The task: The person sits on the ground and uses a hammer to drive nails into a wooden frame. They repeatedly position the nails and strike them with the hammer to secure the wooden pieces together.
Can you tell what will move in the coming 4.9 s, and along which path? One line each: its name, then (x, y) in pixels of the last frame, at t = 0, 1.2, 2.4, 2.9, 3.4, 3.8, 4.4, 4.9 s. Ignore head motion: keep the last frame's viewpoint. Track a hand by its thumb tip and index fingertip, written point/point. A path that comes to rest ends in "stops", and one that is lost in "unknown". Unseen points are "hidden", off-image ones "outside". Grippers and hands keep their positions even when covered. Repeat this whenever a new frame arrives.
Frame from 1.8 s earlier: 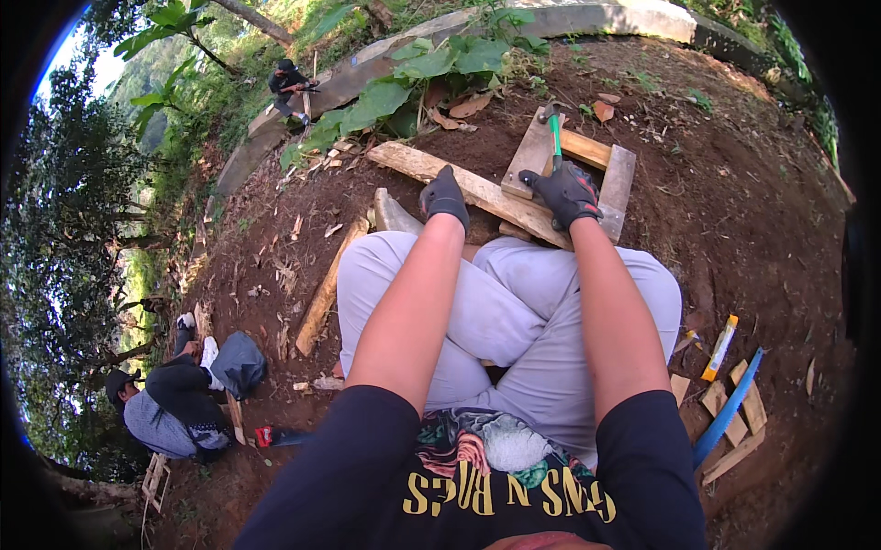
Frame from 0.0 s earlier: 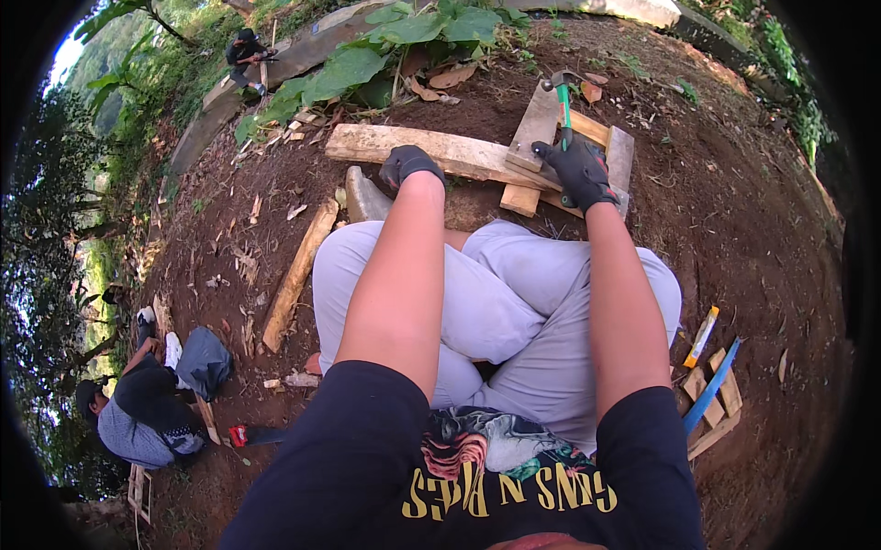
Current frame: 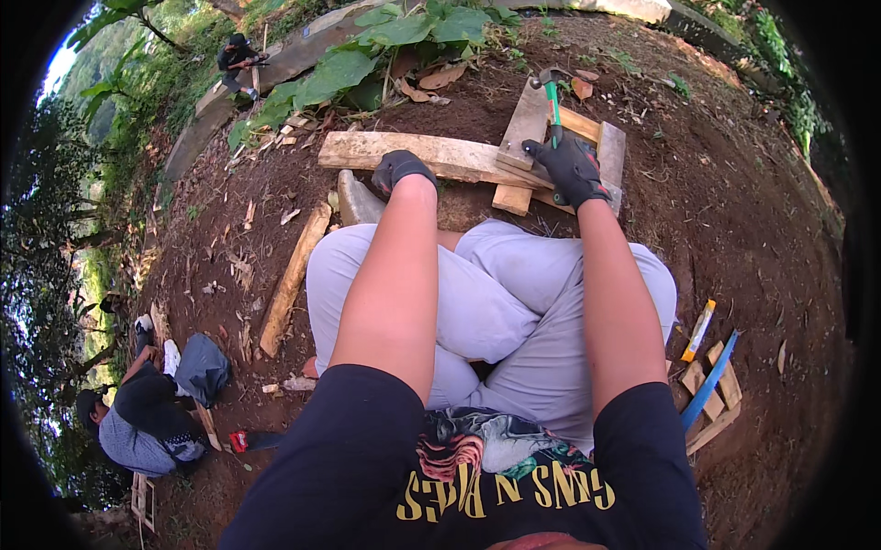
green-handled claw hammer: (555, 109) (519, 122) (506, 137) (507, 136) (525, 125) (522, 127) (582, 160) (532, 175)
long rough wooden plank: (446, 157) (455, 167) (453, 165) (456, 170) (455, 169) (463, 172) (454, 165) (445, 162)
left hand: (410, 185)/(402, 183) (428, 193)/(433, 139) (435, 189)/(436, 143) (437, 193)/(436, 152) (440, 189)/(440, 147) (449, 197)/(453, 154) (500, 179)/(486, 144) (502, 99)/(486, 104)
right hand: (527, 147)/(552, 142) (516, 182)/(534, 159) (521, 192)/(534, 158) (524, 190)/(533, 161) (534, 181)/(542, 160) (534, 183)/(541, 162) (563, 193)/(571, 204) (538, 219)/(548, 217)

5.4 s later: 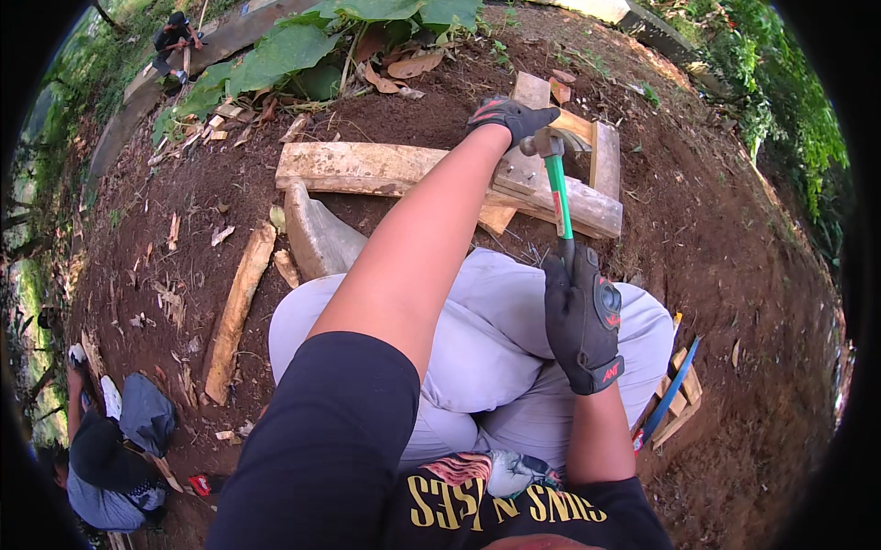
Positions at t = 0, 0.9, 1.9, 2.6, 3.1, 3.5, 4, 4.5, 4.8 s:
green-handled claw hammer: (562, 213) (616, 214) (662, 229) (664, 227) (553, 209) (608, 193) (539, 222) (540, 226) (651, 194)
square wooden frame: (564, 162) (557, 161) (557, 162) (561, 162) (554, 158) (543, 148) (561, 162) (556, 161) (551, 155)
left hand: (562, 118)/(518, 126) (546, 123)/(520, 129) (535, 111)/(514, 131) (536, 116)/(517, 121) (528, 105)/(509, 119) (508, 108)/(491, 105) (544, 98)/(523, 115) (546, 104)/(520, 117) (540, 99)/(517, 108)
right hand: (555, 266)/(563, 259) (585, 273)/(589, 260) (587, 279)/(586, 274) (585, 272)/(588, 267) (555, 263)/(568, 262) (580, 255)/(583, 255) (540, 270)/(552, 274) (548, 276)/(557, 278) (597, 261)/(602, 252)

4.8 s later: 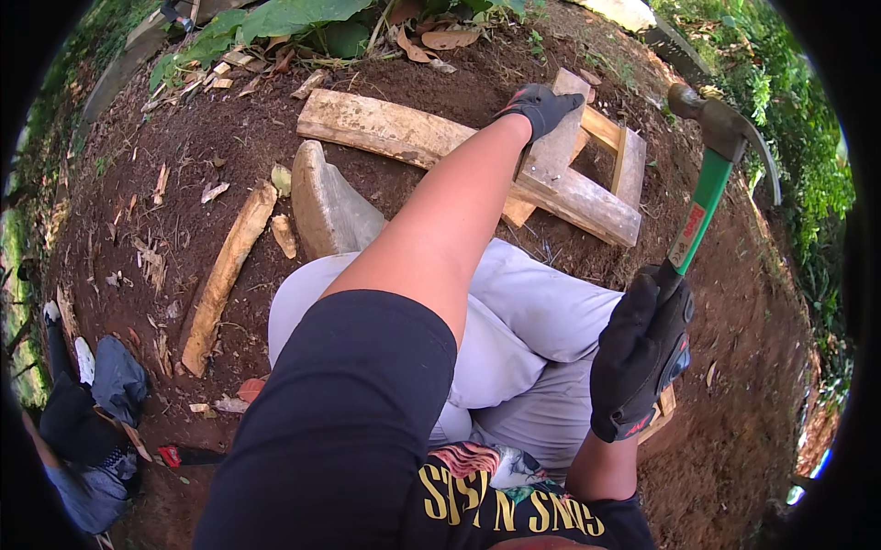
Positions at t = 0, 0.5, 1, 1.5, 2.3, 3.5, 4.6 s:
green-handled claw hammer: (694, 227) (676, 221) (647, 180) (614, 165) (606, 162) (600, 157) (588, 225)
long rough wooden plank: (440, 140) (440, 140) (440, 140) (440, 140) (440, 140) (452, 150) (469, 150)
square wooden frame: (585, 159) (587, 162) (585, 158) (586, 158) (595, 157) (599, 160) (621, 193)
left hand: (580, 101)/(551, 103) (581, 106)/(551, 110) (574, 99)/(546, 108) (580, 101)/(549, 109) (544, 110)/(512, 115) (471, 198)/(475, 138) (459, 175)/(479, 124)
right hand: (635, 279)/(636, 270) (644, 275)/(642, 273) (619, 228)/(631, 219) (571, 210)/(610, 193) (565, 213)/(598, 188) (557, 207)/(588, 185) (583, 282)/(588, 276)

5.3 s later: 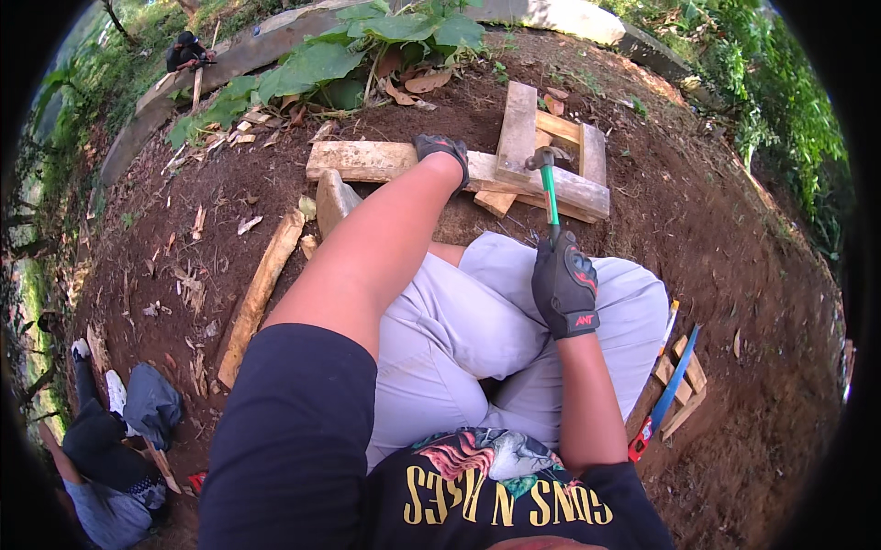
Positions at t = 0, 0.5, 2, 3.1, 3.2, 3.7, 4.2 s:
green-handled claw hammer: (552, 203) (574, 178) (541, 198) (689, 165) (552, 204) (546, 196) (553, 186)
right hand: (554, 240)/(561, 240) (563, 224)/(575, 227) (543, 241)/(552, 244) (612, 197)/(615, 199) (546, 238)/(554, 244) (548, 234)/(560, 236) (553, 223)/(562, 229)

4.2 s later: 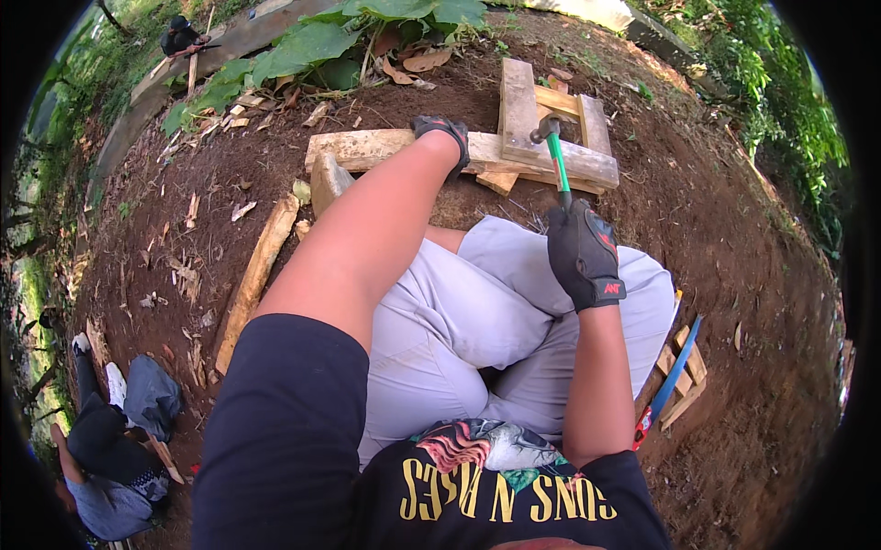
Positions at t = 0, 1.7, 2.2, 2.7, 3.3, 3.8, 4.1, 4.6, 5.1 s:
green-handled claw hammer: (560, 170) (538, 172) (695, 296) (628, 366) (624, 358) (618, 354) (607, 373) (622, 380) hidden
long rough wooden plank: (443, 150) (448, 150) (443, 150) (450, 150) (478, 156) (467, 160) stops
left hand: (446, 174)/(454, 128) (441, 172)/(454, 129) (429, 170)/(444, 124) (437, 163)/(439, 123) (473, 201)/(454, 165) (507, 248)/(493, 198) (465, 215)/(445, 172) (465, 210)/(445, 175) (388, 140)/(369, 115)
right hand: (560, 209)/(569, 216) (537, 207)/(548, 216) (678, 326)/(672, 333) (614, 382)/(607, 388) (608, 375)/(602, 379) (605, 372)/(599, 377) (595, 391)/(593, 395) (636, 378)/(641, 380) (650, 264)/(656, 255)

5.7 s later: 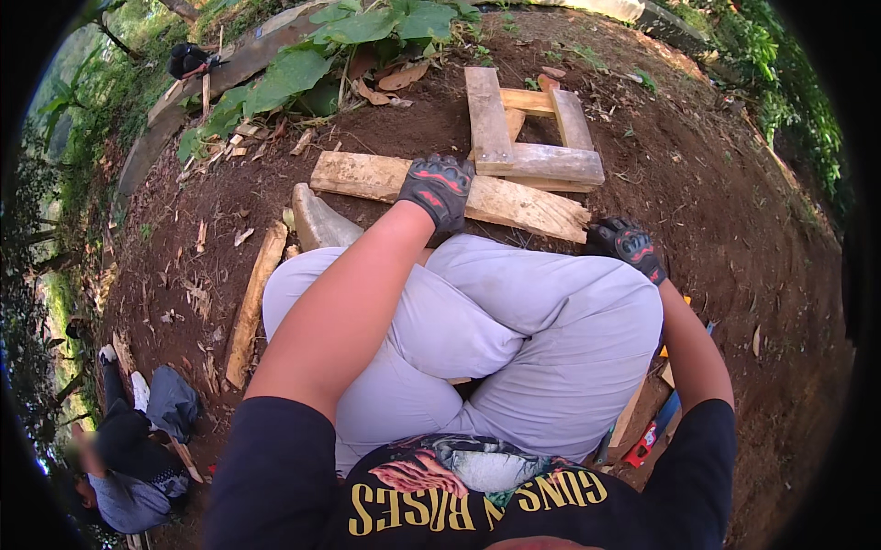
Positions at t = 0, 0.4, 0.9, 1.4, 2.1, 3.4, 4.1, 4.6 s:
long rough wooden plank: (454, 191) (457, 197) (460, 201) (456, 194) (458, 198) (454, 197) (458, 192) (510, 220)
left hand: (458, 216)/(461, 164) (451, 200)/(459, 169) (453, 200)/(460, 166) (454, 196)/(456, 172) (448, 197)/(454, 169) (441, 225)/(444, 165) (454, 229)/(455, 162) (530, 203)/(512, 142)
right hand: (598, 241)/(593, 226) (536, 242)/(517, 231) (527, 247)/(507, 236) (523, 251)/(502, 241) (545, 252)/(527, 239) (651, 264)/(653, 260) (691, 297)/(689, 295) (695, 341)/(684, 347)

